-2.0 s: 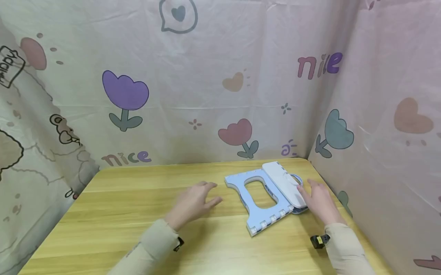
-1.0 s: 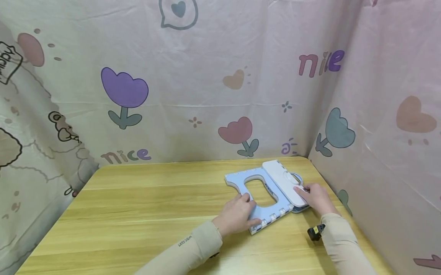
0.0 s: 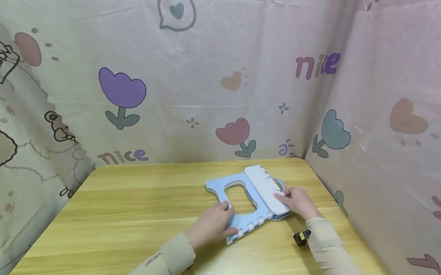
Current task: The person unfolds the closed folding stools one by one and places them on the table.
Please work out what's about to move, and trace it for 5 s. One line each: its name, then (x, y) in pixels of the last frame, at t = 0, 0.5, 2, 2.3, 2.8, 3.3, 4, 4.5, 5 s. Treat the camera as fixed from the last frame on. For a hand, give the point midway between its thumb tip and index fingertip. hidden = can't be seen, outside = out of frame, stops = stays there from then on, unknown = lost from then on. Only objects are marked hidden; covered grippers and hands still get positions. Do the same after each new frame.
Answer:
blue and white folding stool: (248, 200) (234, 203) (211, 210) (212, 211) (213, 205) (213, 201) (212, 200) (209, 200) (203, 199)
left hand: (231, 227) (216, 231) (194, 239) (200, 243) (198, 242) (198, 243) (202, 244) (203, 241) (201, 239)
right hand: (277, 201) (264, 204) (241, 210) (242, 210) (242, 201) (238, 194) (226, 191) (213, 195) (202, 220)

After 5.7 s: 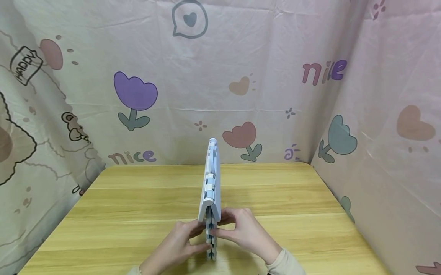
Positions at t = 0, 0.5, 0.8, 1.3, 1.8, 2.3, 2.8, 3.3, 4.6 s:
left hand: (209, 238) (208, 237) (208, 238) (205, 235) (201, 234) (197, 235) (194, 234) (194, 233) (191, 176)
right hand: (204, 228) (206, 228) (211, 228) (216, 226) (221, 227) (225, 225) (230, 225) (234, 223) (222, 168)

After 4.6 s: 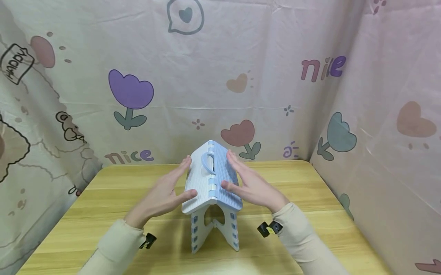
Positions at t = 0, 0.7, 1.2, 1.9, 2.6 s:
left hand: (189, 176) (197, 179) (197, 178) (198, 180) (203, 183)
right hand: (220, 168) (217, 172) (216, 173) (216, 175) (219, 181)

